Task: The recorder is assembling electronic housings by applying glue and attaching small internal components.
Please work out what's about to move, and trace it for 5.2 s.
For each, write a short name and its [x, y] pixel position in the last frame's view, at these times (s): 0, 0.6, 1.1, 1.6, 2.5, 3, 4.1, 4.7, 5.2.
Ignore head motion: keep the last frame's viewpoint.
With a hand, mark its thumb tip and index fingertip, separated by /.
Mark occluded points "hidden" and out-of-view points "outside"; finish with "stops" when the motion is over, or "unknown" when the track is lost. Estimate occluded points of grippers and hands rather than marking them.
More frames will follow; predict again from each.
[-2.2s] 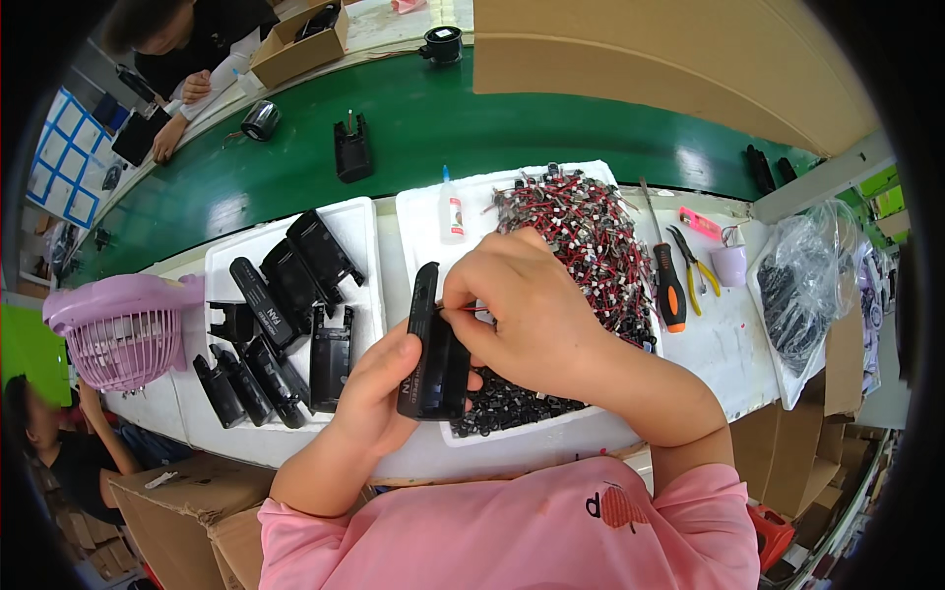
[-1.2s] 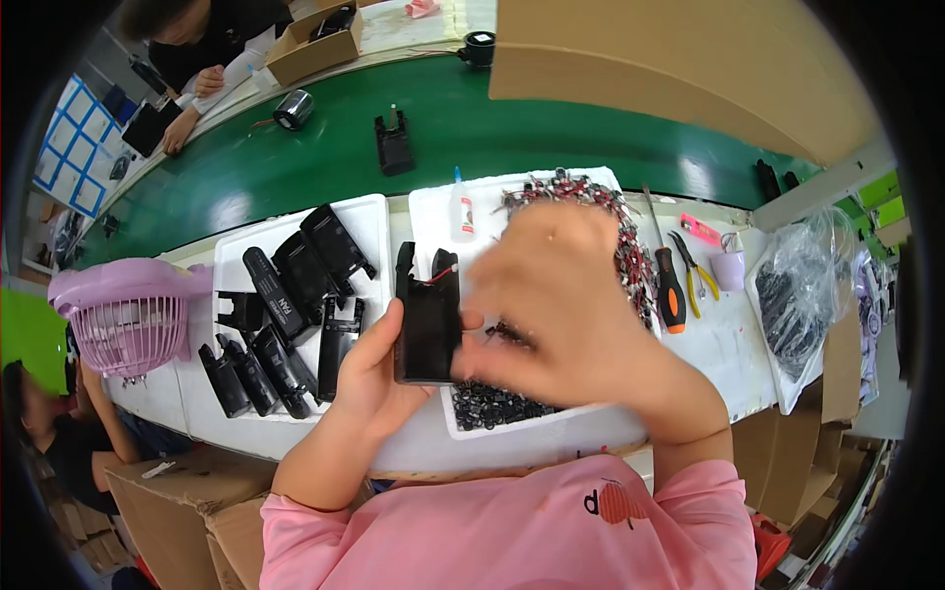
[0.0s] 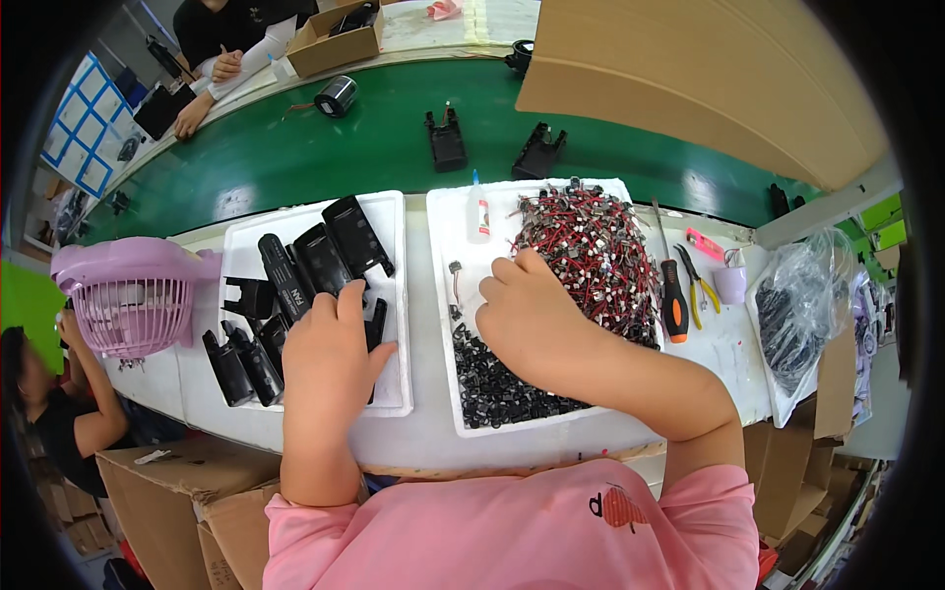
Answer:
black plastic fan housing: [359, 327] [429, 352] [431, 358] [426, 356] [422, 355] [445, 355] [479, 339] [453, 344] [447, 341]
glue bottle with blue tip: [478, 214] [478, 214] [478, 214] [478, 214] [478, 214] [478, 214] [478, 214] [475, 197] [593, 236]
left hand: [384, 348]/[357, 292] [431, 312]/[433, 282] [431, 337]/[440, 277] [422, 336]/[443, 277] [375, 280]/[446, 277] [391, 308]/[425, 265] [484, 393]/[466, 298] [443, 363]/[461, 303] [426, 352]/[458, 305]
right hand: [498, 329]/[502, 327] [491, 314]/[495, 302] [492, 311]/[488, 298] [495, 311]/[490, 302] [497, 319]/[479, 312] [487, 322]/[489, 307] [487, 310]/[499, 305] [489, 233]/[470, 216] [528, 238]/[539, 219]

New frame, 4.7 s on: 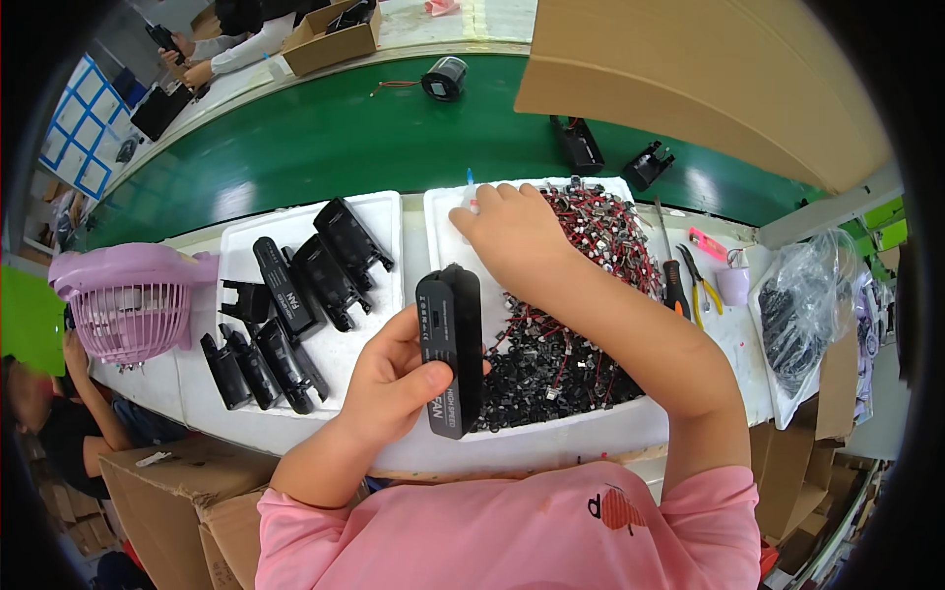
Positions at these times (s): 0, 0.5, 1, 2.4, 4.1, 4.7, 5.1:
black plastic fan housing: [449, 351] [442, 349] [450, 352] [379, 310] [410, 319] [437, 370] [436, 373]
glue bottle with blue tip: [472, 198] [592, 242] [570, 299] [477, 210] stops
small metal part: hidden hidden hidden hidden [495, 285] [478, 334] [474, 331]
left hand: [439, 370]/[458, 307] [422, 360]/[455, 309] [431, 363]/[462, 313] [402, 366]/[378, 249] [412, 348]/[443, 286] [482, 395]/[464, 311] [487, 388]/[468, 314]
right hand: [488, 234]/[468, 217] [526, 243]/[537, 224] [515, 313]/[510, 293] [463, 319]/[468, 316] [507, 297]/[500, 283] [492, 329]/[497, 321] [487, 326]/[498, 319]

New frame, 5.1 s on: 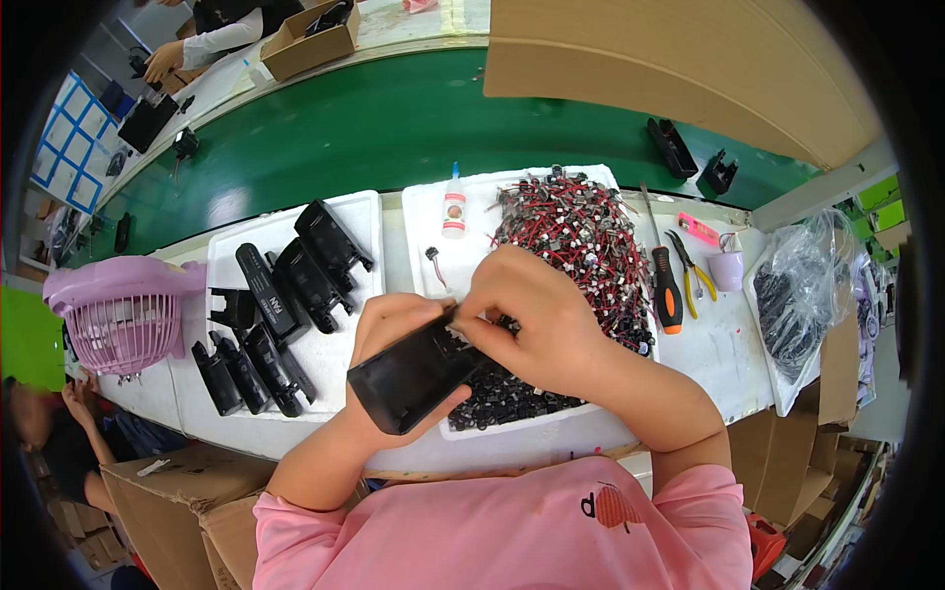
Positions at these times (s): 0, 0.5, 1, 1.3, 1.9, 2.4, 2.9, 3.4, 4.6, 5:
black plastic fan housing: [416, 372] [373, 315] [383, 318] [384, 322] [384, 322] [346, 292] [369, 294] [394, 306] [398, 301] [433, 169]
glue bottle with blue tip: [453, 206] [453, 206] [474, 197] [524, 290] [533, 282] [451, 210] stops
small component with red wires: [434, 261] [434, 261] [434, 261] [434, 261] [434, 261] [434, 261] [424, 256] [392, 261] [408, 263] hidden
left hand: [470, 385]/[444, 311] [371, 334]/[383, 278] [348, 327]/[399, 280] [350, 338]/[405, 287] [357, 340]/[399, 284] [385, 323]/[334, 248] [299, 298]/[343, 250] [352, 306]/[373, 256] [354, 292]/[383, 252] [301, 274]/[261, 250]
right hand: [468, 323]/[477, 314] [450, 252]/[453, 246] [452, 204]/[457, 191] [454, 315]/[469, 311] [450, 299]/[470, 286] [457, 215]/[448, 196] [438, 255]/[435, 246] [428, 261]/[410, 249] [435, 340]/[449, 300] [455, 232]/[456, 212]

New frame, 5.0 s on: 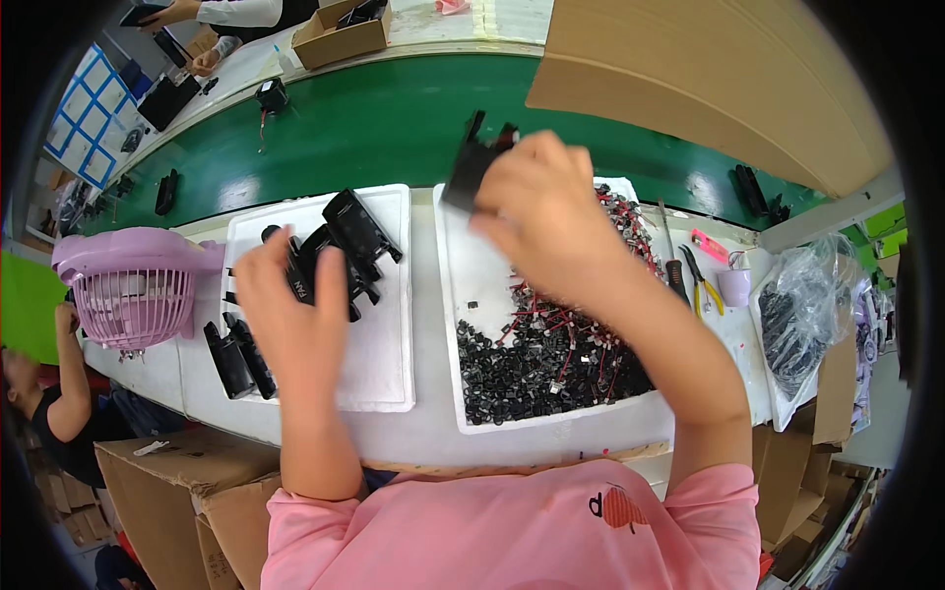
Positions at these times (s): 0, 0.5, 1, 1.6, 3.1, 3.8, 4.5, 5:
black plastic fan housing: [475, 167] [642, 156] stops
black plastic fan housing: [292, 268] [277, 258] [392, 318] [445, 337] [484, 337] [438, 312] [455, 342] [455, 343]
glue bottle with blue tip: [488, 204] [488, 204] [488, 204] [488, 204] [488, 204] [488, 210] [586, 305] [570, 303]
left hand: [330, 259]/[291, 231] [298, 261]/[254, 228] [396, 310]/[405, 247] [430, 307]/[480, 275] [495, 391]/[475, 286] [408, 294]/[440, 271] [421, 334]/[463, 294] [425, 339]/[467, 296]
right hand: [490, 230]/[492, 211] [513, 216]/[516, 207] [485, 307]/[488, 303] [513, 309]/[500, 295] [495, 321]/[505, 306] [502, 217]/[487, 203] [513, 310]/[526, 297] [506, 308]/[511, 292]

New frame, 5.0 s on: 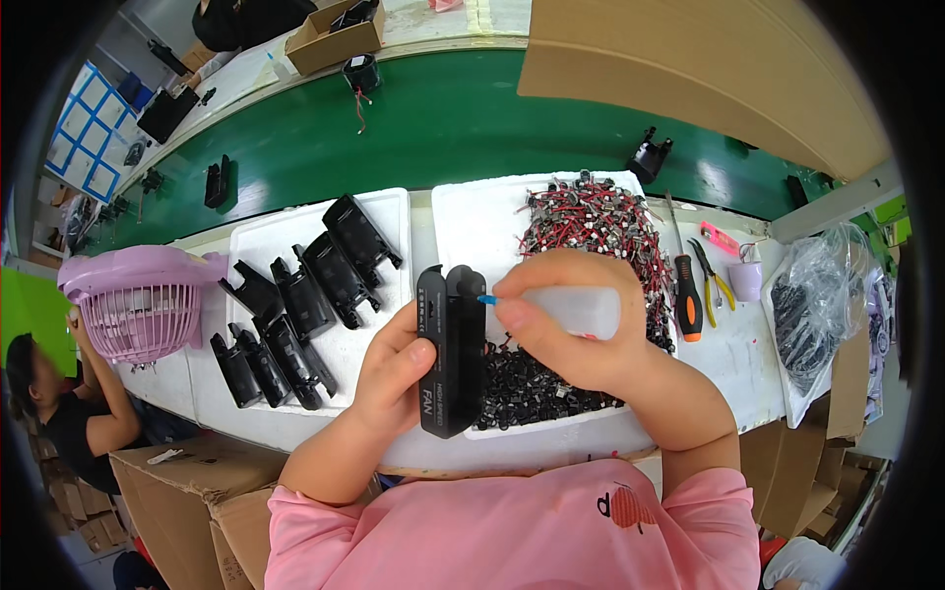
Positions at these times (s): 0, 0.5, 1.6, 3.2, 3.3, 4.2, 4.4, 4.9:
black plastic fan housing: [450, 351] [399, 313] [429, 314] [430, 312] [428, 311] [424, 325] [422, 324] [390, 298]
glue bottle with blue tip: [561, 311] [485, 212] [480, 210] [480, 210] [480, 210] [566, 302] [552, 305] [482, 222]
left hand: [421, 347]/[465, 301] [327, 300]/[363, 241] [433, 325]/[463, 286] [460, 349]/[447, 287] [453, 343]/[446, 287] [437, 366]/[454, 292] [436, 363]/[450, 290] [419, 323]/[396, 254]
right hand: [499, 316]/[504, 299] [503, 207]/[482, 187] [507, 300]/[507, 289] [496, 251]/[491, 243] [498, 227]/[487, 221] [491, 319]/[514, 313] [483, 320]/[502, 313] [496, 218]/[477, 203]

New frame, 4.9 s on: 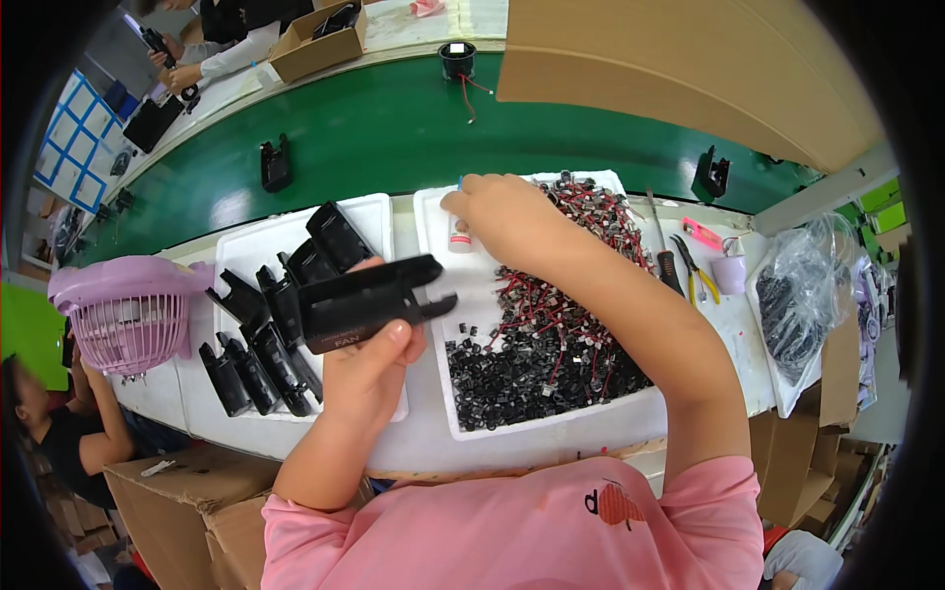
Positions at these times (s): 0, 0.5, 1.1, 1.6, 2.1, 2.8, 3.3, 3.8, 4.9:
black plastic fan housing: [372, 304] [375, 304] [408, 302] [428, 296] [434, 301] [439, 310] [439, 312] [448, 309] [501, 148]
small component with red wires: hidden hidden hidden [489, 314] [464, 331] [455, 278] [454, 273] hidden hidden
left hand: [401, 327]/[377, 260] [407, 343]/[368, 255] [343, 317]/[385, 262] [427, 339]/[435, 316] [458, 354]/[452, 326] [416, 328]/[421, 269] [424, 335]/[427, 268] [421, 316]/[436, 270] [386, 296]/[374, 271]
right hand: [475, 221]/[456, 207] [505, 355]/[505, 353] [496, 365]/[496, 358] [505, 312]/[499, 304] [495, 323]/[490, 313] [477, 284]/[480, 274] [476, 288]/[486, 282] [471, 283]/[461, 267] [411, 251]/[428, 238]

